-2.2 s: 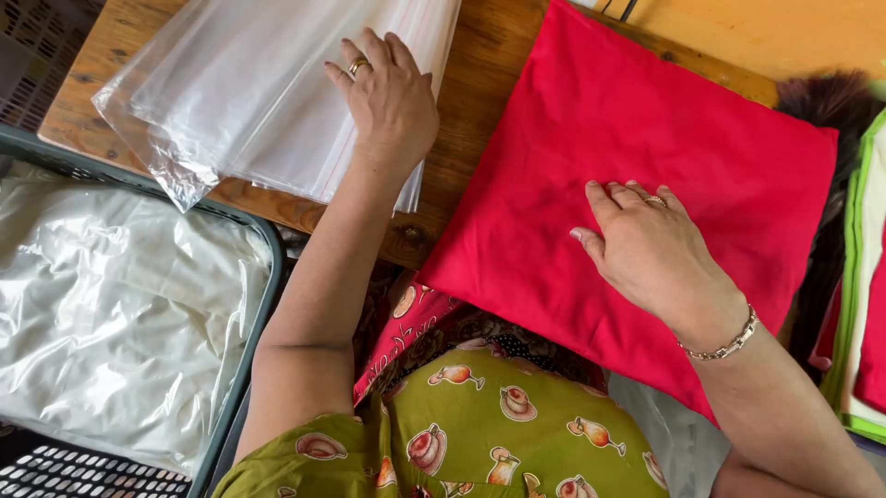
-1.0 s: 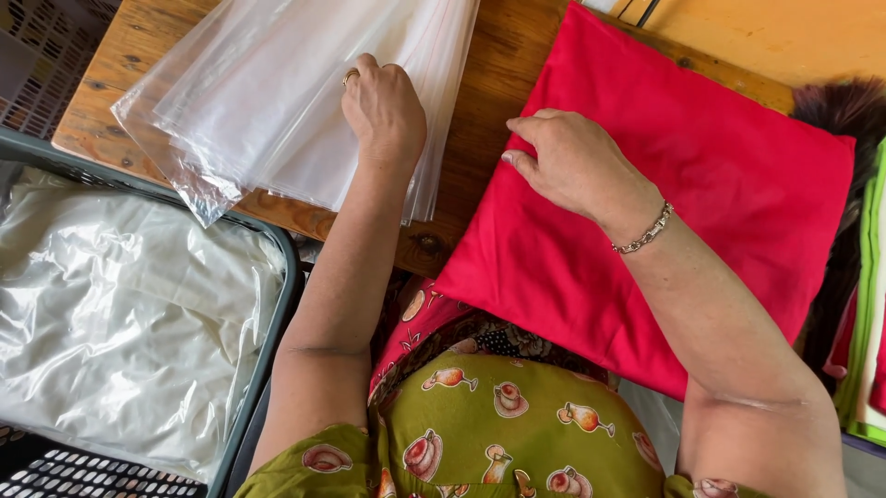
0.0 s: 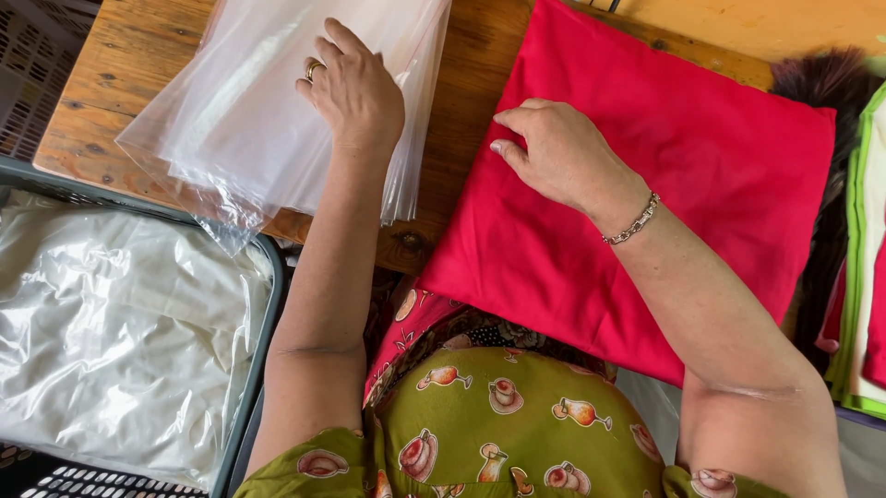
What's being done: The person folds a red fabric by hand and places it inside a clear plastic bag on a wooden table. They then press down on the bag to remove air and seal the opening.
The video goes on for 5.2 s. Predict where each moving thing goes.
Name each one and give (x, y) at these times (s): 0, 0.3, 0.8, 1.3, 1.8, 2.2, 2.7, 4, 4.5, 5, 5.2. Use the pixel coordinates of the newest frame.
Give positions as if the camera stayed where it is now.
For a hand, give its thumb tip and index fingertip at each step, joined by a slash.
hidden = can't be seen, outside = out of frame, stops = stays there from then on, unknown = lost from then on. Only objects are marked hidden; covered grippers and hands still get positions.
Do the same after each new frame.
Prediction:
clear plastic zip bag: (293, 94) (302, 101) (390, 98) (481, 111) (540, 117) (506, 136) (485, 111) (584, 120) (633, 131) (648, 135) (623, 120)
clear plastic zip bag: hidden hidden (346, 110) (364, 113) (404, 121) (407, 132) (395, 121) stops
left hand: (372, 59)/(326, 25) (362, 97)/(364, 80) (440, 55)/(434, 43) (488, 108)/(467, 61) (538, 136)/(511, 70) (503, 101)/(506, 110) (457, 88)/(469, 74) (518, 224)/(548, 67) (552, 132)/(524, 74) (545, 132)/(570, 104) (499, 122)/(492, 61)
right hand: (497, 145)/(498, 118) (499, 148)/(499, 123) (508, 82)/(523, 57) (576, 101)/(564, 84) (670, 33)/(670, 28) (602, 38)/(564, 40) (571, 55)/(551, 61) (720, 75)/(771, 46) unknown

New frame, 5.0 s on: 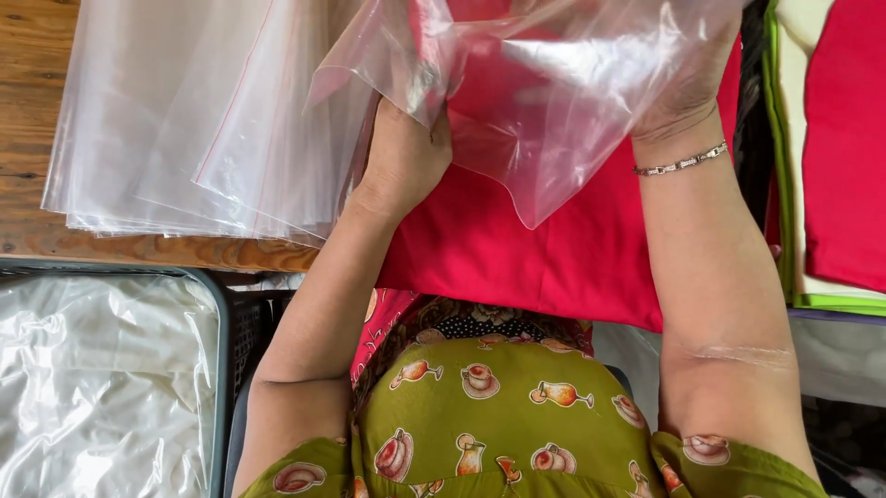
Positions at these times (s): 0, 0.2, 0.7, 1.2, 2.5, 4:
red fabric cushion: (561, 155) (561, 155) (561, 155) (561, 155) (561, 155) (624, 162)
clear plastic zip bag: (533, 83) (507, 73) (462, 100) (406, 125) (371, 87) (333, 103)
left hand: (435, 102)/(450, 68) (391, 102)/(356, 40) (329, 69)/(124, 64) (547, 154)/(507, 85) (462, 135)/(448, 109) (435, 91)/(445, 66)
right hand: outside (626, 0)/outside (546, 95)/(573, 105) (537, 101)/(540, 120) (567, 62)/(537, 61) (634, 168)/(629, 123)

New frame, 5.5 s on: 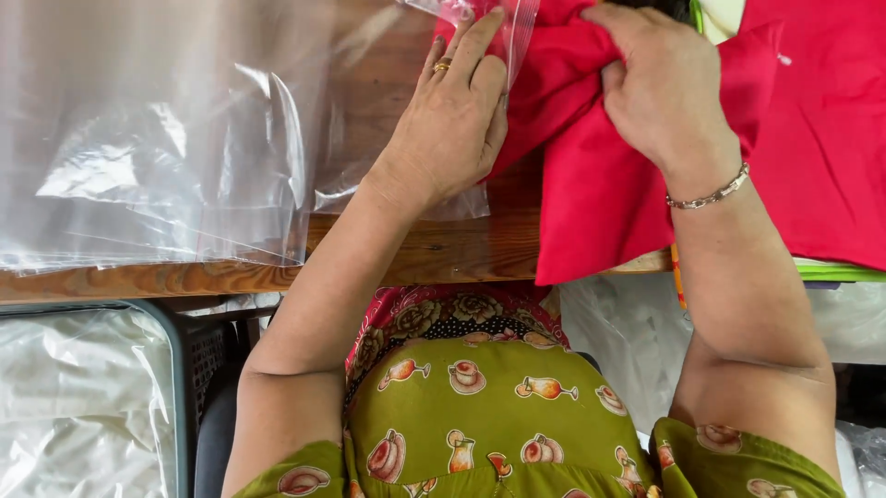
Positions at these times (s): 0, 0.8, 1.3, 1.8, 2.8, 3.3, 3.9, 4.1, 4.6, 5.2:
red fabric cushion: (609, 118) (536, 118) (531, 122) (508, 110) (487, 106) (472, 100) (410, 94) (479, 98) (470, 107) (450, 95)
clear plastic zip bag: (318, 83) (307, 85) (298, 85) (308, 90) (332, 85) (331, 90) (379, 92) (454, 97) (458, 102) (467, 97)
left hand: (483, 102)/(490, 103) (492, 86)/(482, 29) (495, 92)/(484, 34) (509, 96)/(499, 30) (530, 105)/(522, 38) (533, 104)/(524, 39) (583, 126)/(569, 58) (672, 164)/(678, 90) (556, 104)/(514, 31) (623, 146)/(628, 68)
right hand: (620, 78)/(576, 25) (478, 155)/(510, 39) (576, 109)/(589, 75) (569, 164)/(537, 143) (591, 106)/(639, 44) (577, 170)/(615, 75) (554, 99)/(552, 91) (609, 96)/(610, 80) (579, 198)/(583, 112) (594, 88)/(598, 75)

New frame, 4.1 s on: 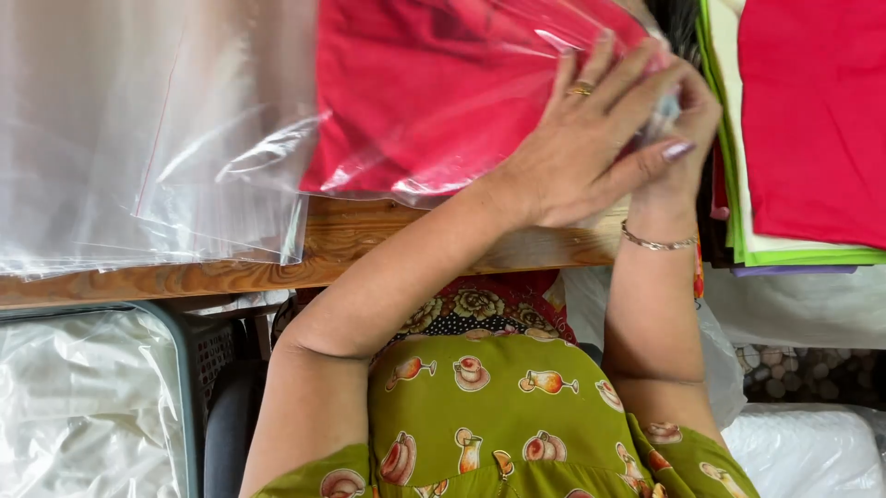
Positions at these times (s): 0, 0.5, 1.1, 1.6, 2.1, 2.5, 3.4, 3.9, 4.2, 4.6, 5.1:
red fabric cushion: (471, 86) (464, 96) (441, 85) (467, 118) (484, 139) (459, 128) (429, 139) (455, 130) (467, 134) (464, 140) (457, 134)
clear plastic zip bag: (443, 86) (446, 91) (455, 85) (477, 118) (491, 139) (482, 135) (440, 139) (469, 134) stops
left hand: (669, 148)/(676, 69) (549, 89)/(504, 15) (618, 130)/(622, 48) (556, 82)/(526, 5) (554, 92)/(527, 10) (538, 77)/outside (520, 96)/(475, 19) (527, 109)/(478, 31) (528, 135)/(477, 59) (502, 128)/(442, 75) (536, 85)/(497, 16)
right hand: (606, 78)/(605, 61) (573, 187)/(575, 97) (587, 71)/(591, 56) (580, 124)/(597, 95) (660, 104)/(649, 128) (661, 73)/(597, 52) (587, 126)/(588, 106) (616, 118)/(597, 98) (633, 117)/(622, 96) (663, 104)/(631, 74) (586, 122)/(593, 57)

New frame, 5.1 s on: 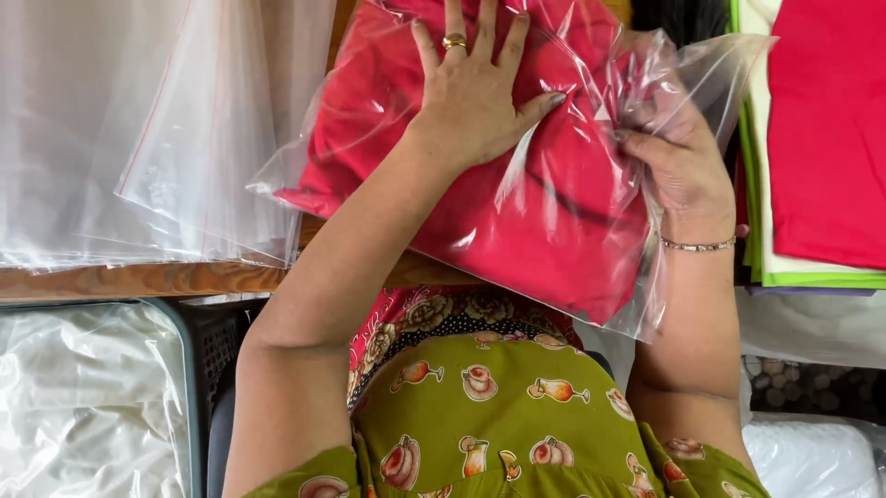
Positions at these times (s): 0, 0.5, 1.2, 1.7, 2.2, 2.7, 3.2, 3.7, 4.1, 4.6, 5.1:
red fabric cushion: (473, 141) (454, 136) (463, 148) (464, 144) (442, 122) (428, 136) (435, 134) (438, 133) (441, 133) (448, 137) (441, 139)
clear plastic zip bag: (491, 141) (475, 136) (497, 149) (489, 145) (463, 123) (449, 137) (456, 136) (456, 134) (459, 134) stops
left hand: (558, 93)/(520, 18) (562, 92)/(535, 3) (546, 85)/(515, 15) (442, 102)/(424, 38) (426, 106)/(433, 18) (584, 49)/outside (576, 78)/outside (581, 99)/(565, 15) (601, 115)/(606, 45) (604, 126)/(594, 44) (633, 149)/(609, 63)
right hand: (609, 136)/(620, 68) (558, 136)/(554, 95) (758, 89)/(726, 68) (598, 176)/(604, 136) (646, 98)/(620, 80) (601, 121)/(599, 111) (593, 66)/(590, 50) (616, 52)/(621, 4) (605, 102)/(602, 105) (661, 94)/(643, 99) (710, 105)/(629, 86)

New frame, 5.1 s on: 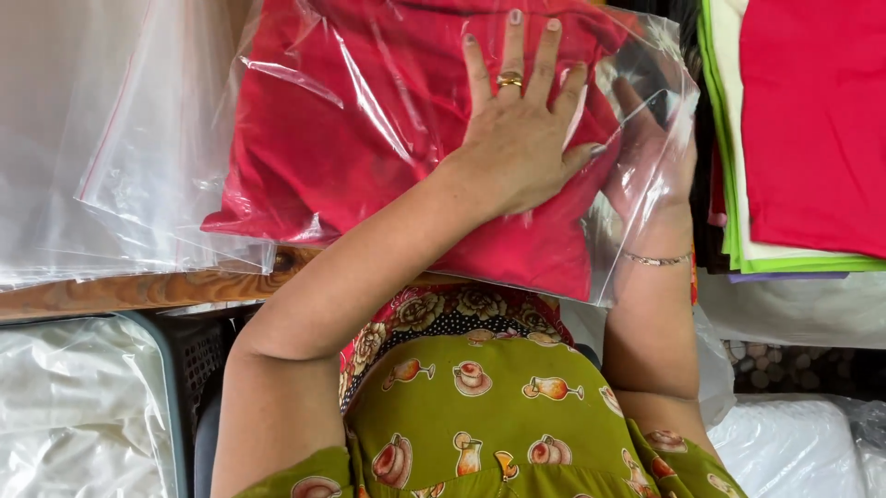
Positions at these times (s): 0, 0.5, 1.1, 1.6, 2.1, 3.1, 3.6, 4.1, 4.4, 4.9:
red fabric cushion: (418, 136) (394, 139) (396, 129) (414, 134) (420, 133) (428, 150) (405, 142) (403, 141) (416, 136) (424, 122)
clear plastic zip bag: (440, 136) (419, 139) (421, 132) (433, 134) (437, 134) (446, 150) (427, 142) (419, 141) (434, 136) (443, 122)
left hand: (610, 139)/(583, 54) (590, 141)/(569, 53) (562, 131)/(539, 52) (526, 137)/(493, 54) (548, 171)/(522, 85) (487, 152)/(470, 94) (457, 84)/(416, 21) (463, 73)/(438, 12) (409, 76)/(356, 58) (415, 74)/(394, 3)
right hand: (684, 94)/(605, 76) (649, 126)/(584, 84) (545, 196)/(548, 156) (597, 170)/(587, 135) (600, 171)/(591, 170) (507, 168)/(540, 89) (460, 146)/(487, 75) (465, 169)/(476, 99) (492, 164)/(516, 77) (494, 145)/(499, 77)

